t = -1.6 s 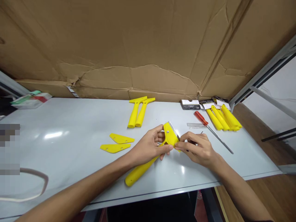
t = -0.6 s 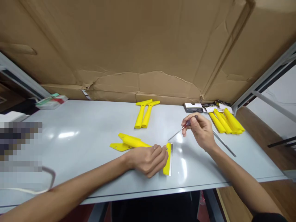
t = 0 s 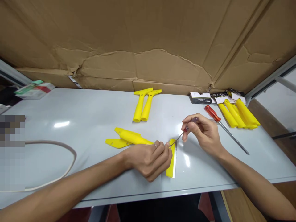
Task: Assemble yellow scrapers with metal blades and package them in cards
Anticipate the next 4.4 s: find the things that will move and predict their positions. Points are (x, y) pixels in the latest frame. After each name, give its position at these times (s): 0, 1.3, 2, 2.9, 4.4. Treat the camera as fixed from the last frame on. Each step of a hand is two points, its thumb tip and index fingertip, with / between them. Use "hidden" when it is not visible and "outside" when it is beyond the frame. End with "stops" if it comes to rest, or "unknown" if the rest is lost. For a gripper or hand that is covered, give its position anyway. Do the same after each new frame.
yellow scraper with fitted blade: (146, 144) (154, 131) (152, 130) (152, 130) (149, 131)
small blue-handled screwdriver: (182, 134) (185, 128) hidden (168, 129) (173, 125)
left hand: (169, 157)/(170, 152) (176, 138)/(177, 142) (173, 137)/(173, 138) (173, 138)/(172, 138) (174, 135)/(171, 137)
right hand: (187, 123)/(184, 124) (175, 113)/(189, 115) unknown

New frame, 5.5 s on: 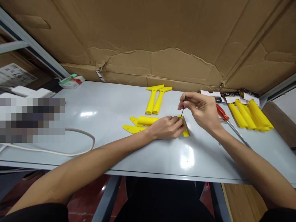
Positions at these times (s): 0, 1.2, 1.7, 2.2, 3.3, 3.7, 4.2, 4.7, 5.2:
yellow scraper with fitted blade: (158, 122) (158, 121) (158, 120) (167, 117) (191, 59) (194, 66) (196, 73) (205, 72) (208, 118)
small blue-handled screwdriver: (184, 108) (197, 121) stops
black and white packaging card: (210, 96) (210, 96) (207, 93) (216, 84) (202, 111) (198, 113) (193, 112) (201, 102) (216, 97)
left hand: (180, 124)/(179, 125) (176, 118)/(175, 120) (178, 119)/(179, 120) (185, 108)/(186, 108) (209, 31)/(187, 57) (213, 38)/(191, 62) (218, 47)/(195, 68) (205, 56)/(194, 58) (202, 94)/(197, 96)
right hand: (182, 101)/(181, 102) (190, 105)/(192, 109) (211, 101)/(201, 92) (208, 91)/(218, 75) (199, 110)/(200, 97) (195, 112)/(197, 111) (193, 115)/(194, 106) (201, 106)/(205, 102) (211, 101)/(216, 101)

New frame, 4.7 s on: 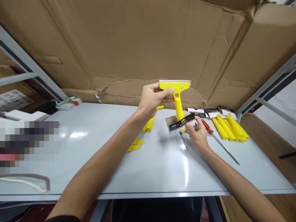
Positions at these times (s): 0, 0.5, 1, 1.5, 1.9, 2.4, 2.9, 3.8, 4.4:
yellow scraper with fitted blade: (178, 105) (190, 133) (190, 136) (219, 123) (227, 123) (229, 126) stops
small blue-handled screwdriver: (182, 138) (182, 138) (182, 138) (182, 138) (182, 138) (182, 138) (182, 138) (215, 121) hidden
black and white packaging card: (181, 122) (188, 119) (183, 114) (210, 103) (216, 112) (221, 111) stops
yellow T-shaped scraper handle: (146, 126) (146, 126) (146, 126) (146, 126) (146, 126) (145, 119) (138, 115) (151, 134) (154, 142)
left hand: (181, 91)/(175, 90) (184, 114)/(181, 116) (182, 113)/(182, 107) (177, 106)/(179, 102) (177, 107)/(179, 107) (155, 108)/(152, 107) (146, 110)/(143, 103) (162, 131)/(170, 125) (165, 139)/(174, 136)
right hand: (185, 124)/(189, 119) (192, 119)/(197, 119) (185, 126)/(195, 112) (212, 117)/(208, 104) (220, 117)/(221, 108) (209, 116)/(208, 110) (204, 120)/(200, 119) (216, 121)/(214, 116) (202, 134)/(199, 132)

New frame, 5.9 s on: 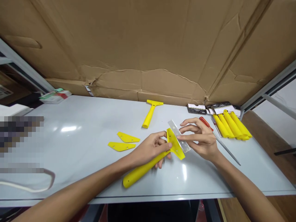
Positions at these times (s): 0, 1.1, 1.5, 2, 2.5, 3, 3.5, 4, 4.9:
yellow T-shaped scraper handle: (154, 160) (149, 162) (149, 164) (148, 161) (140, 152) (124, 131) (135, 145) (142, 155) (145, 158)
metal scraper blade: (179, 136) (173, 143) (173, 143) (171, 141) (161, 126) (135, 103) (155, 122) (165, 134) (170, 141)
yellow clamp plate: (121, 146) (121, 146) (121, 146) (121, 146) (121, 146) (121, 150) (158, 170) (176, 133) (175, 133)
left hand: (177, 145)/(174, 144) (173, 144)/(169, 148) (172, 142)/(168, 150) (173, 138)/(167, 146) (164, 122)/(158, 133) (138, 98)/(134, 109) (156, 119)/(152, 126) (167, 133)/(161, 141) (170, 134)/(165, 149)
right hand: (185, 139)/(178, 139) (175, 145)/(170, 135) (174, 146)/(167, 133) (173, 147)/(167, 131) (178, 136)/(169, 132) (129, 157)/(127, 154) (167, 168)/(163, 162) (179, 134)/(177, 118) (179, 136)/(176, 121)

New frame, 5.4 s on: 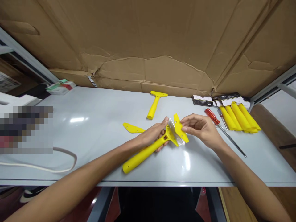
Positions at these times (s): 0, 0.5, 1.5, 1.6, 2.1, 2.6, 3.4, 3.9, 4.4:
yellow T-shaped scraper handle: (152, 148) (151, 149) (156, 140) (156, 138) (158, 136) stops
metal scraper blade: (177, 133) (177, 131) (179, 126) (179, 127) (180, 126) (180, 125) (180, 127) stops
yellow clamp plate: (179, 128) (172, 133) (176, 129) (177, 128) (179, 128) stops
left hand: (171, 119)/(168, 141) (168, 116)/(168, 141) (177, 134)/(174, 140) (176, 132)/(175, 139) (176, 132)/(174, 138) (179, 133)/(174, 139) (179, 135)/(174, 143) (177, 133)/(170, 140) (177, 133)/(172, 139)
right hand: (182, 129)/(181, 124) (175, 132)/(171, 131) (176, 133)/(176, 122) (178, 131)/(175, 127) (181, 129)/(179, 132) (177, 134)/(178, 133) (177, 137)/(179, 138) (210, 130)/(212, 133) (214, 131)/(215, 133)

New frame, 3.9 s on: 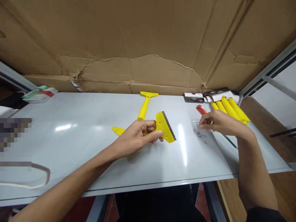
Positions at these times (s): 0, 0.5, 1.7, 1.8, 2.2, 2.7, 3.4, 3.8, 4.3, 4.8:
yellow T-shaped scraper handle: (145, 138) (146, 138) (149, 145) (148, 144) (146, 143) (146, 144) (148, 153) stops
metal scraper blade: (169, 126) (170, 127) (174, 132) (173, 132) (170, 131) (170, 133) (173, 145) stops
yellow clamp plate: (164, 127) (165, 128) (169, 135) (168, 135) (166, 132) (166, 135) (168, 143) stops
small metal screw: hidden hidden hidden hidden hidden (189, 127) (167, 136) (166, 138) stops
left hand: (165, 133)/(160, 141) (166, 133)/(161, 140) (169, 139)/(164, 130) (168, 139)/(164, 131) (167, 135)/(162, 131) (167, 138)/(162, 131) (172, 145)/(166, 138) stops
right hand: (201, 126)/(203, 129) (206, 126)/(206, 128) (172, 133)/(171, 121) (170, 133)/(171, 122) (204, 130)/(202, 131) (192, 128)/(191, 131) (170, 138)/(165, 136) (168, 140)/(163, 135) (170, 140)/(161, 140) (169, 139)/(166, 140)

